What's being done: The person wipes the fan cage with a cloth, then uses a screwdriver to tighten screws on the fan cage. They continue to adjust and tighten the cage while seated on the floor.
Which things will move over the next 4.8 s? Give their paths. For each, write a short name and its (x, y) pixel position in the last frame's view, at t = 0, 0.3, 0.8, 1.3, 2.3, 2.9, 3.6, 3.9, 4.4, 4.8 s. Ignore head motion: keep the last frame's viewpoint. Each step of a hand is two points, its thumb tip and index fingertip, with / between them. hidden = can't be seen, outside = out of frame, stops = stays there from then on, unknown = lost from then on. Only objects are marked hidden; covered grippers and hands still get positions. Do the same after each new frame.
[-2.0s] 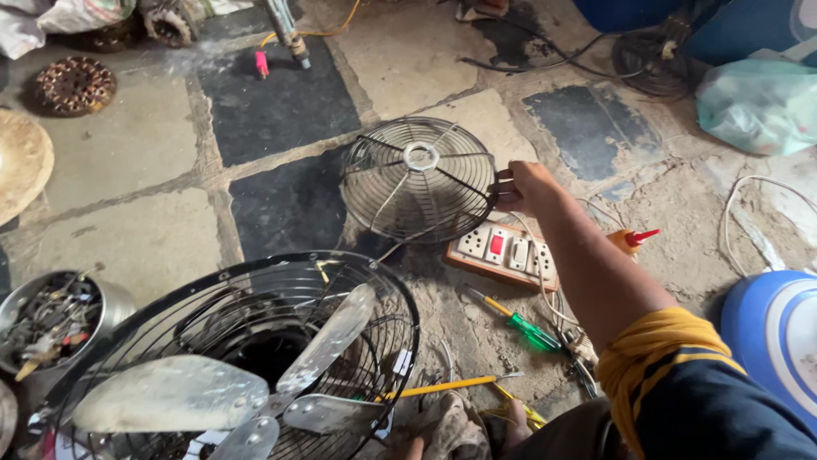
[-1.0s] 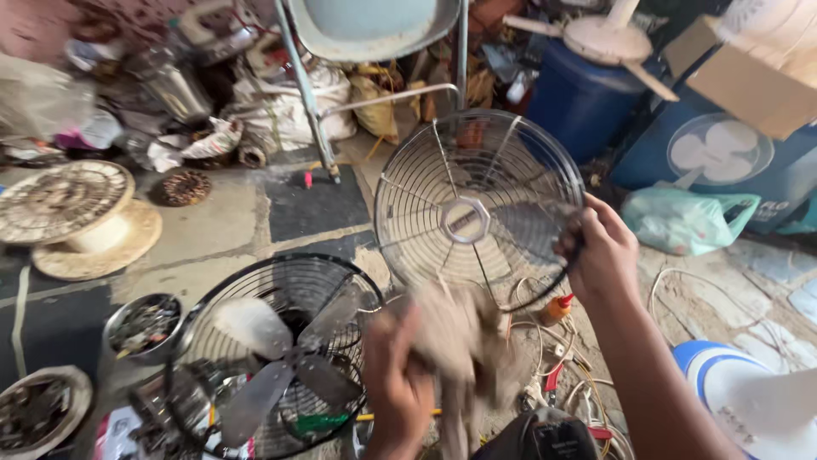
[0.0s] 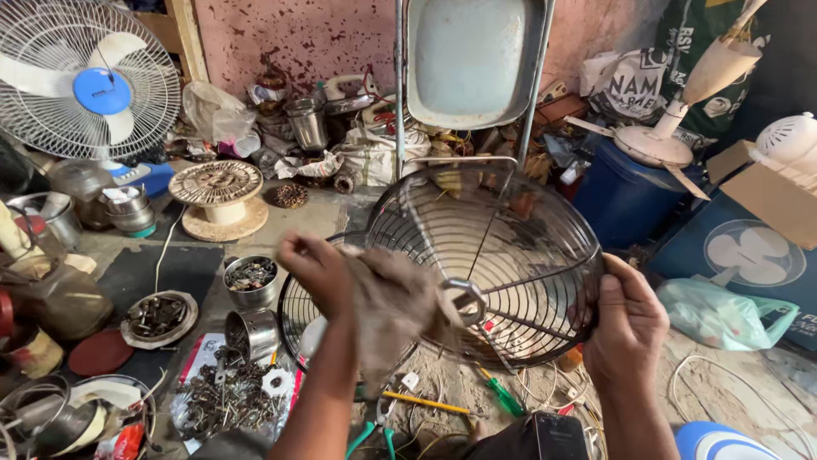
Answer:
round wire fan grille: (483, 268) (426, 237) (470, 270) (473, 230) (352, 275) (320, 236) (394, 302) (390, 311) (404, 308) (390, 294)
dirty beige cloth: (393, 307) (429, 255) (348, 320) (366, 415) outside outside (463, 283) (439, 293) (459, 311) (367, 329)
left hand: (324, 232)/(307, 224) (499, 225)/(502, 216) (303, 211)/(291, 213) (461, 385)/(439, 366) (363, 395)/(360, 345) (334, 348)/(327, 321) (388, 404)/(381, 373) (378, 408)/(371, 376) (388, 407)/(385, 374) (393, 385)/(390, 372)
right hand: (600, 277)/(591, 256) (550, 277)/(543, 258) (588, 289)/(583, 271) (586, 265)/(583, 245) (393, 417)/(405, 402) outside/(417, 430) (404, 291)/(441, 236) (408, 257)/(407, 254) (435, 256)/(447, 244) (340, 342)/(335, 316)

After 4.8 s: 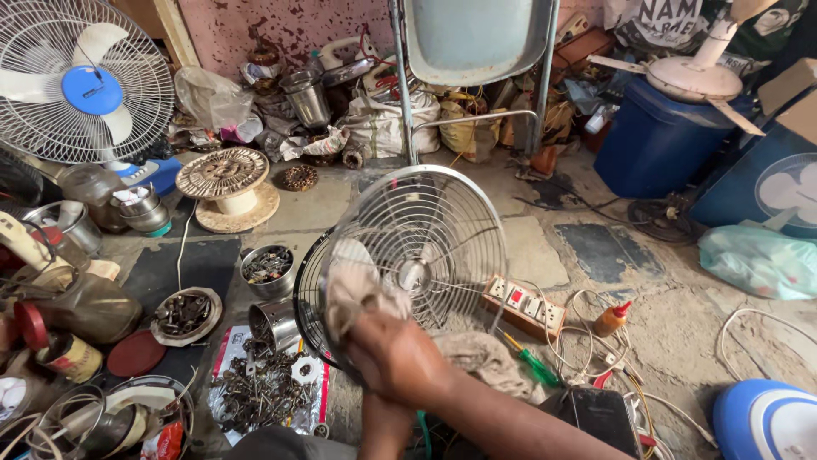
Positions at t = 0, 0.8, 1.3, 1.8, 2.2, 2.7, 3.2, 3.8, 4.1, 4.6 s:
round wire fan grille: (411, 271) (445, 280) (407, 276) (404, 282) (394, 284) (416, 293) (416, 307) (423, 306) (427, 304) (457, 295)
dirty beige cloth: (389, 313) (380, 354) (470, 368) (424, 373) (478, 343) (472, 356) (418, 329) (465, 333) (458, 344) (506, 296)
left hand: (423, 362)/(418, 349) (411, 371)/(407, 348) (408, 377)/(405, 351) (400, 384)/(399, 360) (398, 386)/(390, 358) (418, 394)/(408, 367) (415, 408)/(408, 378) (422, 403)/(412, 374) (425, 402)/(412, 367) (445, 403)/(431, 369)
right hand: (363, 328)/(355, 303) (401, 376)/(399, 356) (457, 307)/(465, 289) (438, 352)/(428, 331) (463, 266)/(478, 238) (480, 267)/(485, 251) (403, 278)/(406, 266) (461, 301)/(484, 261) (452, 272)/(463, 238) (509, 218)/(526, 207)

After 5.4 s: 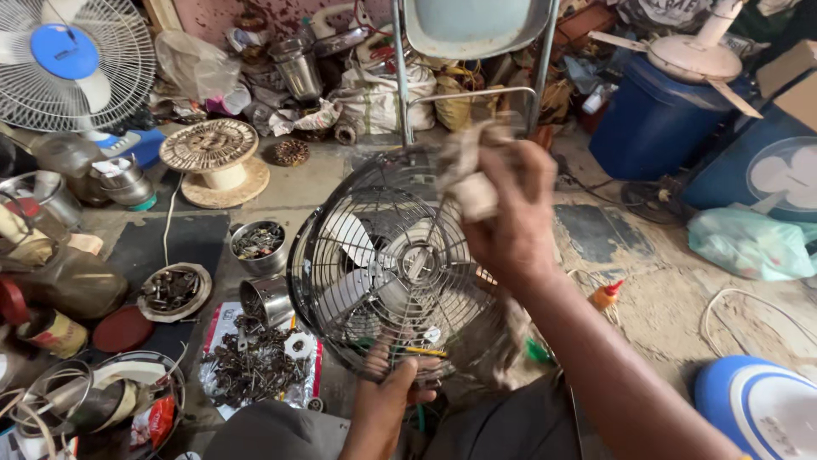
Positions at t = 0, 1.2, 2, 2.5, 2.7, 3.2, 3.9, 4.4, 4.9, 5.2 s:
round wire fan grille: (411, 264) (434, 252) (443, 257) (411, 239) (403, 239) (393, 245) (371, 242) (381, 239) (377, 234) (405, 267)
dirty beige cloth: (479, 243) (470, 280) (433, 264) (415, 346) (441, 335) (436, 322) (394, 353) (469, 276) (467, 331) (506, 305)
left hand: (411, 359)/(398, 331) (427, 361)/(414, 329) (427, 357)/(424, 330) (411, 342)/(407, 319) (409, 344)/(409, 325) (404, 351)/(393, 322) (389, 346)/(386, 338) (401, 347)/(395, 320) (390, 344)/(385, 319) (398, 370)/(392, 339)
right hand: (471, 206)/(472, 159) (457, 255)/(466, 213) (430, 247)/(403, 232) (434, 342)/(412, 316) (448, 298)/(422, 277) (428, 292)/(424, 279) (416, 343)/(409, 314) (441, 294)/(453, 275) (423, 269)/(430, 260) (452, 276)/(454, 267)

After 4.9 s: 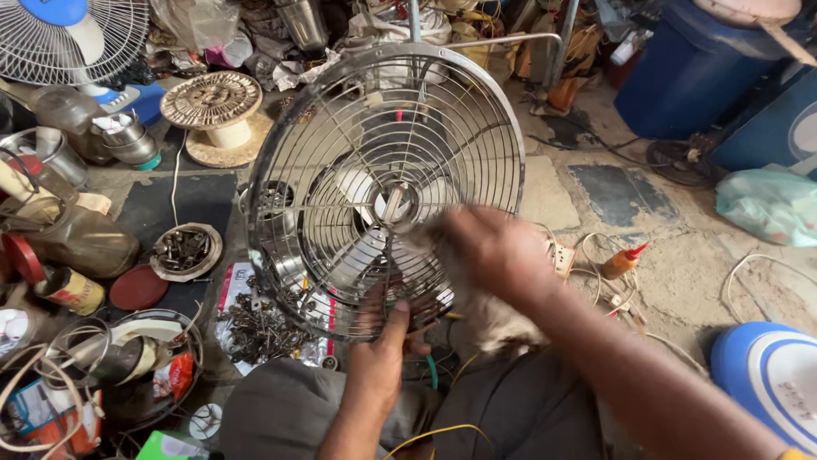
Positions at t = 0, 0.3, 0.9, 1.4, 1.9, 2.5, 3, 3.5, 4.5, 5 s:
round wire fan grille: (389, 194) (418, 229) (444, 257) (406, 255) (435, 261) (376, 231) (351, 226) (358, 231) (317, 210) (453, 293)
dirty beige cloth: (483, 294) (525, 266) (516, 249) (498, 280) (475, 295) (473, 335) (468, 309) (527, 234) (517, 309) (517, 309)
left hand: (402, 306)/(398, 281) (411, 331)/(405, 300) (430, 348)/(421, 311) (403, 347)/(395, 322) (424, 350)/(416, 323) (365, 333)/(364, 314) (376, 323)/(372, 305) (372, 330)/(368, 306) (301, 303)/(297, 282) (377, 275)/(393, 262)
right hand: (438, 231)/(445, 221) (467, 238)/(470, 228) (436, 196)/(444, 188) (465, 219)/(461, 205) (485, 231)/(485, 223) (443, 288)/(437, 272) (402, 305)/(405, 290) (543, 199)/(549, 188) (451, 357)/(438, 336) (556, 278)/(537, 283)

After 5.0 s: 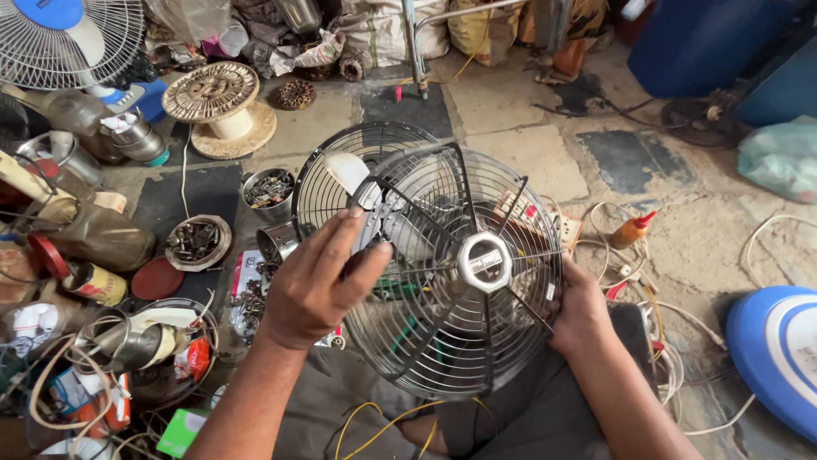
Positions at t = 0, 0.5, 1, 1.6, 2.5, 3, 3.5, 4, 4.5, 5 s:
round wire fan grille: (453, 271) (442, 268) (473, 265) (415, 192) (390, 263) (382, 230) (382, 215) (378, 202) (372, 216) (384, 222)
left hand: (372, 257)/(385, 243) (317, 279)/(327, 255) (346, 294)/(351, 278) (386, 323)/(386, 314) (286, 267)/(290, 278) (286, 246)/(289, 267) (297, 227)/(297, 237) (311, 217)/(289, 207) (305, 244)/(286, 234) (313, 250)/(290, 241)
right hand: (562, 251)/(543, 256) (563, 244)/(552, 259) (582, 202)/(569, 209) (542, 229)/(500, 227) (505, 169)/(484, 183) (491, 275)/(482, 261) (479, 246)/(471, 240) (474, 220)/(468, 213) (470, 223)/(467, 214) (477, 228)/(474, 220)

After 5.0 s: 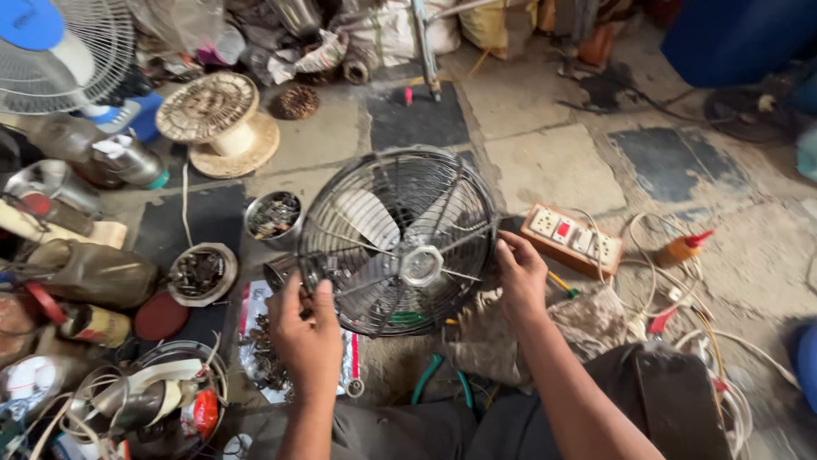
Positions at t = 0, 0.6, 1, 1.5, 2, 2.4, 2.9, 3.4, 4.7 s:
round wire fan grille: (400, 243) (405, 248) (402, 249) (396, 257) (388, 252) (386, 252) (394, 254) (384, 251) (394, 253)
left hand: (325, 283)/(300, 273) (331, 290)/(306, 272) (329, 297)/(305, 281) (323, 313)/(302, 297) (316, 306)/(296, 289) (315, 310)/(295, 293) (322, 317)/(299, 294) (301, 291)/(283, 267) (314, 265)/(288, 246)
right hand: (500, 243)/(496, 233) (501, 239)/(498, 232) (500, 238)/(497, 231) (495, 257)/(492, 247) (498, 249)/(500, 238) (495, 250)/(499, 239) (503, 272)/(503, 260) (485, 279)/(483, 270) (479, 276)/(472, 269)

